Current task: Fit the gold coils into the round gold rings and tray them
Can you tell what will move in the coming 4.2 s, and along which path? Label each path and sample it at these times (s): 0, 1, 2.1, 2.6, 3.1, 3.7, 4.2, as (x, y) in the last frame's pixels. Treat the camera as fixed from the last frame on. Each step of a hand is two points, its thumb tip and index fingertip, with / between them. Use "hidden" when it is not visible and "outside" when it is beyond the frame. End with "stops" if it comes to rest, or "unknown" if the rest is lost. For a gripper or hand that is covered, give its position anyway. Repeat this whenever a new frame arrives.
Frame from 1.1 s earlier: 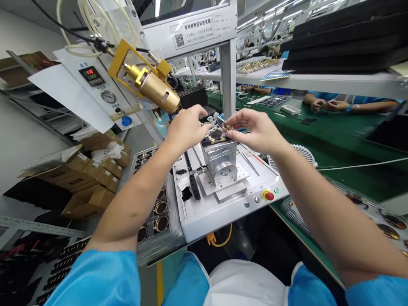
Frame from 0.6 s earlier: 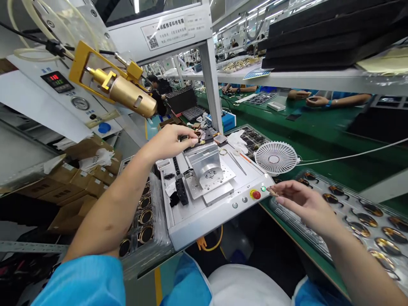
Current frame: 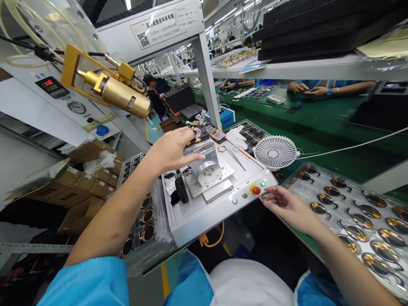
round gold ring: (265, 196) (269, 208) (237, 238) (242, 243) (234, 248) (227, 245) (237, 247)
gold coil on black disc: hidden hidden (304, 177) (273, 205) (239, 220) (220, 211) (237, 214)
left hand: (204, 158)/(195, 144) (247, 246)/(248, 228) (240, 245)/(236, 228) (246, 258)/(243, 227) (230, 259)/(235, 223) (234, 260)/(219, 216) (247, 268)/(235, 224)
right hand: (263, 202)/(263, 191) (261, 214)/(258, 193) (301, 177)/(304, 176) (273, 201)/(268, 196) (242, 221)/(241, 227) (231, 197)/(236, 198) (232, 213)/(233, 212)

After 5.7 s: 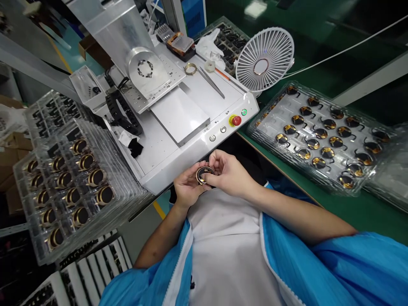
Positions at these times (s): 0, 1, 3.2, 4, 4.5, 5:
left hand: (210, 187)/(197, 165) (210, 184)/(199, 167) (211, 186)/(209, 172) (22, 171)/(20, 165) (34, 173)/(33, 173) (31, 3)/(45, 22)

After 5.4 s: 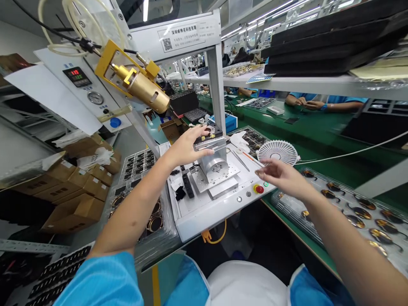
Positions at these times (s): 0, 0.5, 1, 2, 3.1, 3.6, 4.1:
round gold ring: (262, 173) (266, 205) (253, 229) (234, 237) (234, 239) (245, 246) (246, 250)
gold coil on black disc: (309, 173) (309, 173) (309, 173) (313, 172) (238, 216) (240, 211) (245, 216)
left hand: (214, 151)/(210, 135) (199, 217)/(208, 196) (246, 232)/(245, 216) (240, 243)/(234, 231) (234, 248)/(234, 217) (253, 266)/(241, 218) (254, 273)/(245, 226)
right hand: (257, 175)/(257, 163) (263, 205)/(263, 186) (252, 239)/(250, 209) (298, 165)/(306, 171) (236, 178)/(240, 178) (238, 214)/(237, 210) (239, 218)/(241, 217)

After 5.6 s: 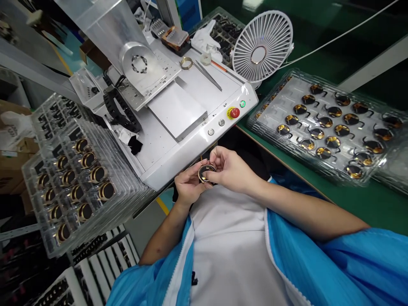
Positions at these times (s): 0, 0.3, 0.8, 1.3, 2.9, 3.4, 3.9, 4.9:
round gold ring: (207, 174) (205, 174) (206, 173) (197, 170) hidden hidden hidden hidden
round gold ring: hidden hidden hidden hidden hidden hidden (53, 168) outside
gold coil on black disc: (208, 173) (206, 173) (206, 173) (197, 170) hidden hidden hidden hidden
left hand: (212, 186)/(199, 165) (211, 186)/(197, 164) (214, 186)/(199, 167) (204, 179)/(194, 160) (224, 178)/(221, 168) (116, 187)/(113, 170) (56, 171)/(58, 162) outside
right hand: (204, 175)/(212, 163) (200, 175)/(211, 161) (198, 177)/(215, 174) (196, 106)/(211, 112) unknown

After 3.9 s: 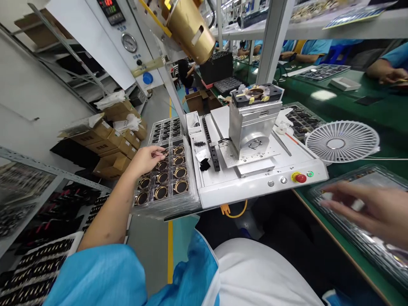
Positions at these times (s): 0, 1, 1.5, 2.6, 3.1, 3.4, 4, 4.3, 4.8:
round gold ring: (256, 91) (298, 92) (325, 186) (279, 216) (266, 217) (268, 217) (281, 233) (274, 242) (259, 225)
round gold ring: (162, 154) (254, 90) (256, 90) (247, 78) (247, 78) (247, 78) (247, 78) hidden hidden
gold coil on black disc: (407, 200) (407, 200) (407, 200) (407, 200) (402, 197) (372, 203) (319, 213) (290, 217) (270, 206)
left hand: (165, 157)/(165, 152) (260, 86)/(260, 72) (255, 104)/(256, 99) (276, 221)/(275, 206) (268, 220)/(264, 208) (268, 221)/(264, 210) (284, 246)/(286, 216) (275, 254)/(277, 212) (257, 229)/(262, 206)

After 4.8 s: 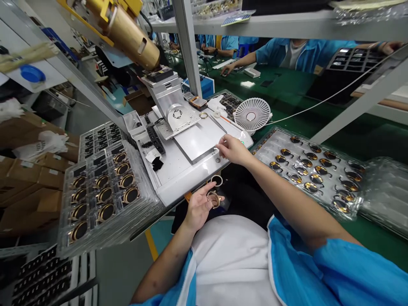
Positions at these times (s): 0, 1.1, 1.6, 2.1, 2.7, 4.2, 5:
round gold ring: (214, 200) (223, 208) (221, 203) (214, 194) (216, 196) (205, 195) (207, 190)
gold coil on black disc: (217, 180) (221, 178) (228, 178) (219, 189) (221, 189) (205, 192) (205, 188)
left hand: (212, 204)/(215, 183) (228, 219)/(221, 190) (225, 213)/(217, 185) (218, 206)/(209, 186) (219, 208)/(209, 187) (212, 203)/(199, 181) (215, 199)/(202, 181)
right hand: (216, 147)/(219, 148) (218, 184)/(220, 182) (222, 184)/(223, 181) (213, 197)/(223, 191) (213, 197)/(221, 188) (210, 141)/(221, 146) (204, 192)/(217, 193)

